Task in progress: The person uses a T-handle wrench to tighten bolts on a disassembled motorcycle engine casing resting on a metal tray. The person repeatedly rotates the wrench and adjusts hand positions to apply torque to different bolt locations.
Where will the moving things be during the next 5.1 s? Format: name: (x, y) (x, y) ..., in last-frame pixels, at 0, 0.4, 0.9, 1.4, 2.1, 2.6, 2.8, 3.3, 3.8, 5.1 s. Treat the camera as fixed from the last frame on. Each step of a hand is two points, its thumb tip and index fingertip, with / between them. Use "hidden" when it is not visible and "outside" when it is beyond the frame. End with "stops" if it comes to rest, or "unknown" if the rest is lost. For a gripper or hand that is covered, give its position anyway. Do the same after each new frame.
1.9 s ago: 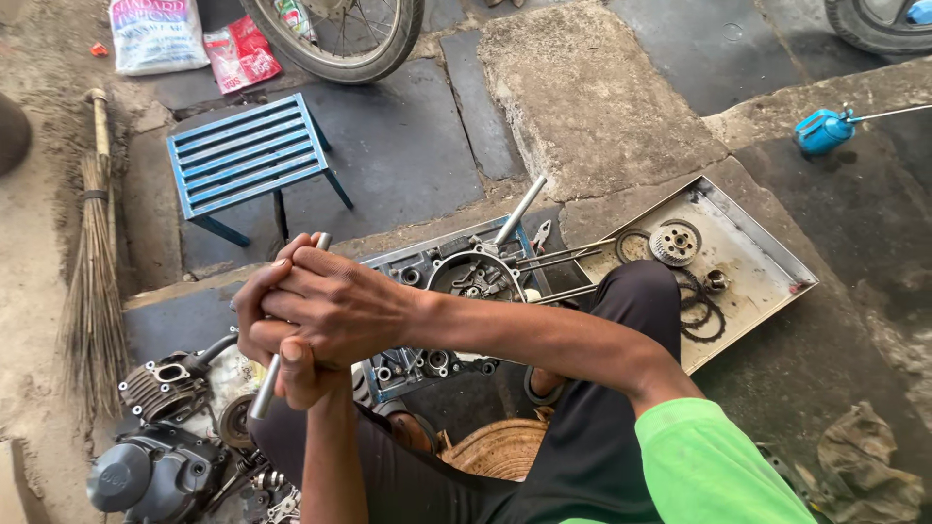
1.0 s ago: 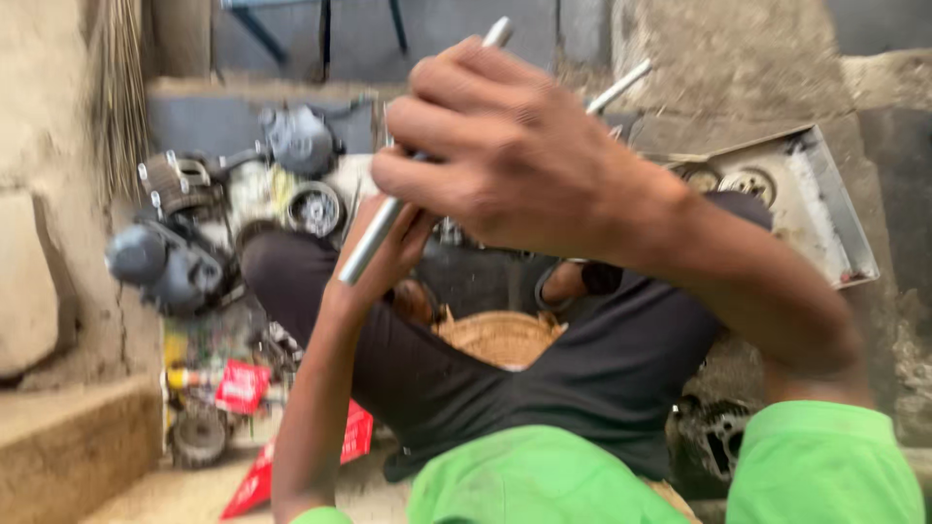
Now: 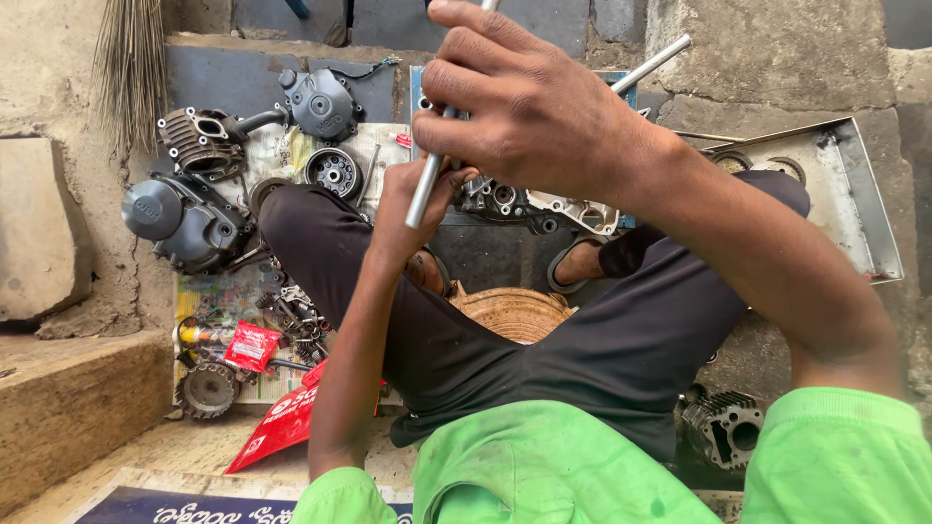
steel T-handle wrench: (450, 116) (419, 170) (423, 177) (406, 155) (470, 113) (600, 36) (593, 32) (590, 118) (574, 159) (559, 173)
left hand: (466, 176)/(461, 173) (478, 212)/(405, 127) (491, 201)/(370, 133) (420, 140)/(394, 69) (458, 161)/(458, 153) (588, 76)/(596, 50) (581, 64)/(598, 37) (571, 153)/(571, 142) (558, 188)/(554, 179) (553, 156)/(630, 94)
right hand: (448, 132)/(441, 128) (452, 247)/(356, 168) (419, 217)/(412, 188) (389, 181)/(400, 160) (459, 114)/(469, 105) (609, 16)/outside (603, 13)/outside (599, 107)/(619, 87) (583, 152)/(594, 141) (513, 183)/(552, 156)

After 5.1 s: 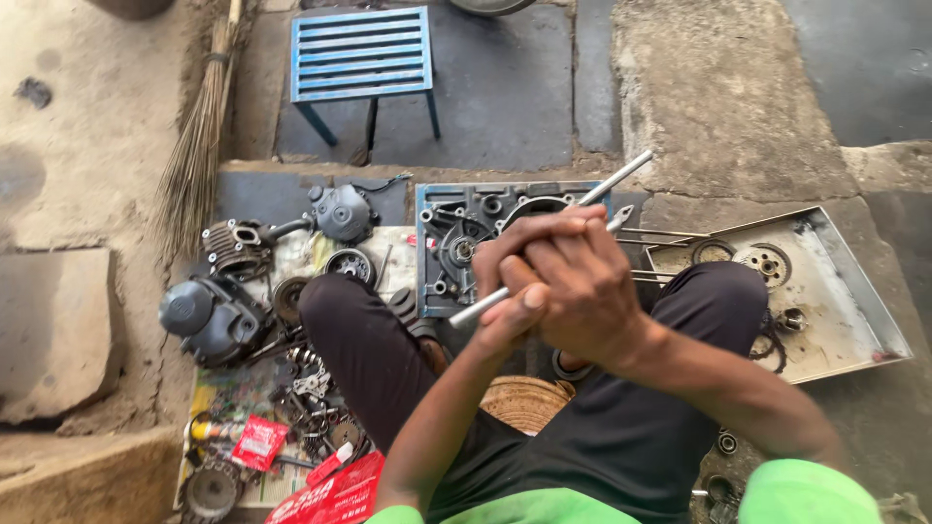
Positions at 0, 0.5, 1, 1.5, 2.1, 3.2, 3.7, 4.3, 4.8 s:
steel T-handle wrench: (524, 285) (528, 264) (518, 248) (513, 236) (506, 232) (576, 285) (541, 277) (538, 269) (536, 267)
left hand: (509, 276)/(579, 219) (521, 282)/(568, 210) (498, 273)/(517, 252) (502, 278)/(520, 242) (514, 271)/(506, 275) (539, 302)/(539, 289) (545, 313)/(535, 287) (507, 249)/(543, 271) (508, 242)/(543, 271)
right hand: (487, 294)/(520, 270) (496, 253)/(523, 251) (501, 249)/(524, 249) (491, 229)/(517, 233) (487, 233)/(514, 231) (580, 280)/(558, 262) (512, 293)/(500, 269) (515, 264)/(519, 259) (507, 258)/(509, 258)

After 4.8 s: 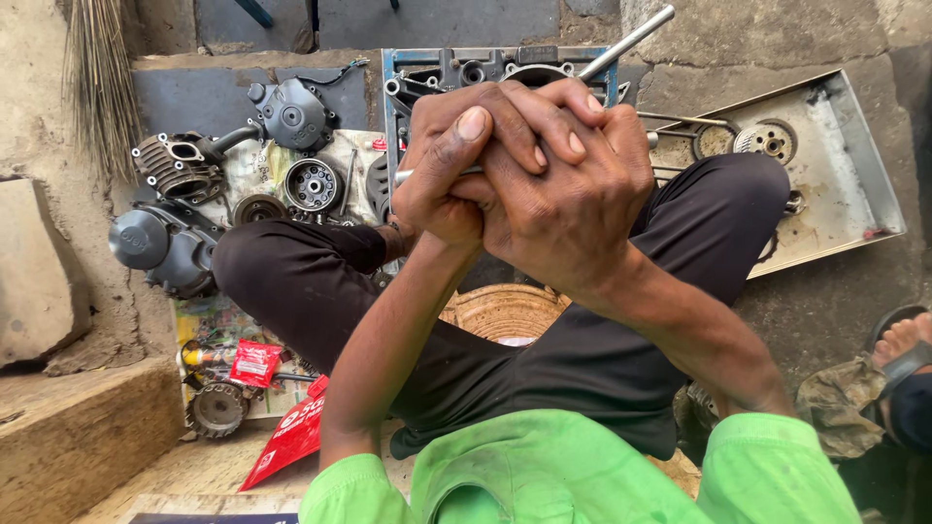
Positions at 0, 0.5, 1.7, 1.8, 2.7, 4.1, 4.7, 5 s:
steel T-handle wrench: (517, 159) (556, 36) (496, 10) (505, 2) (519, 0) outside outside outside
left hand: (476, 126)/(526, 164) (521, 135)/(531, 124) (529, 156)/outside (556, 98)/outside outside (476, 32)/(484, 22) (476, 37)/(473, 26) (476, 45)/(462, 39)
right hand: (479, 150)/(482, 149) (582, 64)/(593, 32) (461, 82)/(508, 14) (464, 69)/(513, 11) outside outside outside outside

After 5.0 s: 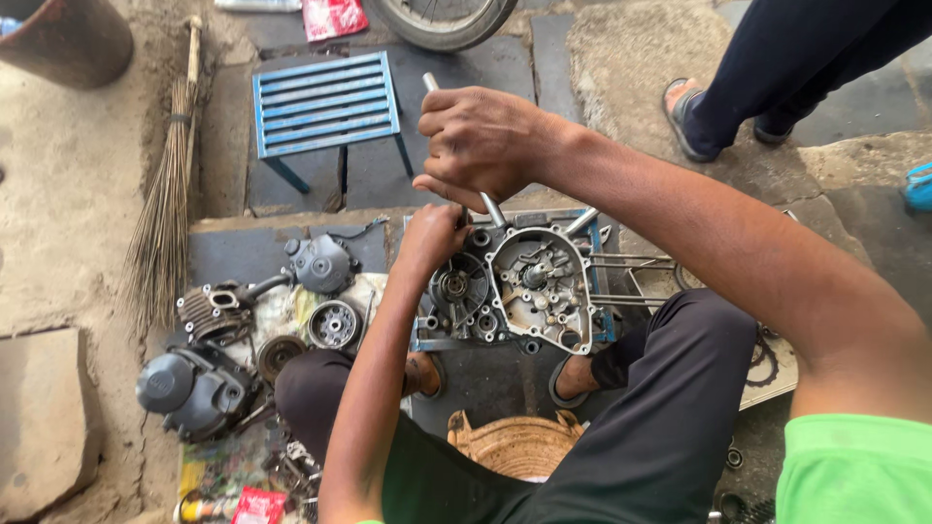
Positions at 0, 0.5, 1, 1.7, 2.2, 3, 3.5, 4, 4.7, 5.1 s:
steel T-handle wrench: (466, 153) (453, 160) (439, 136) (434, 152) (443, 163) (449, 153) (459, 140) (544, 180) (657, 280) (634, 280)
left hand: (482, 223)/(470, 219) (488, 235)/(462, 176) (465, 159)/(417, 72) (444, 154)/(435, 106) (458, 145)/(443, 137) unknown
right hand: (413, 189)/(474, 172) (397, 159)/(458, 175) (426, 193)/(391, 130) (427, 151)/(427, 153) (444, 151)/(445, 152) (441, 146)/(452, 139) (440, 141)/(452, 133) (574, 184)/(570, 192) (658, 297)/(643, 274) (604, 286)/(643, 265)

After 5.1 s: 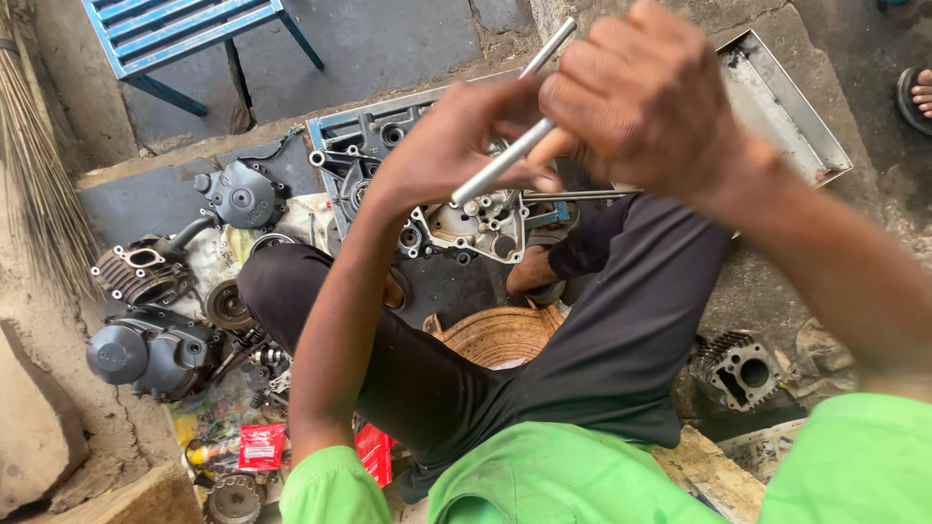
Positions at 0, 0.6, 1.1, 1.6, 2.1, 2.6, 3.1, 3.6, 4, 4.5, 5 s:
steel T-handle wrench: (553, 124) (563, 137) (555, 126) (578, 119) (560, 148) (559, 160) (542, 162) (565, 121) (512, 188) (518, 188) (502, 206)
left hand: (562, 190)/(565, 94) (551, 108)/(629, 99) (559, 160)/(622, 98) (531, 198)/(543, 183) (521, 201)/(526, 181) (583, 193)/(609, 85) (553, 176)/(605, 99) (569, 197)/(567, 118) (494, 223)/(516, 203) (494, 230)/(501, 212) (526, 274)/(462, 155)
right hand: (518, 138)/(562, 103) (548, 121)/(564, 101) (531, 142)/(557, 118) (568, 156)/(548, 112) (573, 170)/(536, 157) (535, 133)/(552, 116) (540, 135)/(547, 122) (532, 122)/(557, 106) (488, 184)/(497, 162) (500, 193)/(498, 184) (481, 267)/(496, 218)

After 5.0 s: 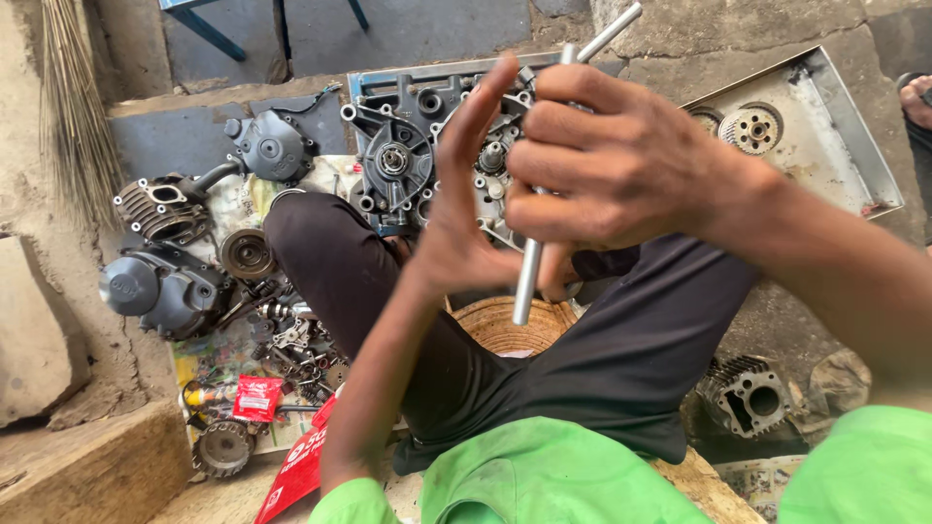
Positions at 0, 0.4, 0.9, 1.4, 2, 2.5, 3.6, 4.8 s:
steel T-handle wrench: (545, 185) (533, 217) (534, 207) (539, 165) (451, 19) outside outside outside
left hand: (557, 262)/(511, 123) (580, 254)/(567, 112) (537, 266)/(574, 138) (552, 236)/(541, 96) (466, 72)/(464, 52) (416, 10)/outside outside outside
right hand: (511, 247)/(536, 196) (486, 241)/(522, 215) (493, 206)/(510, 193) (524, 153)/(545, 129) outside outside outside outside

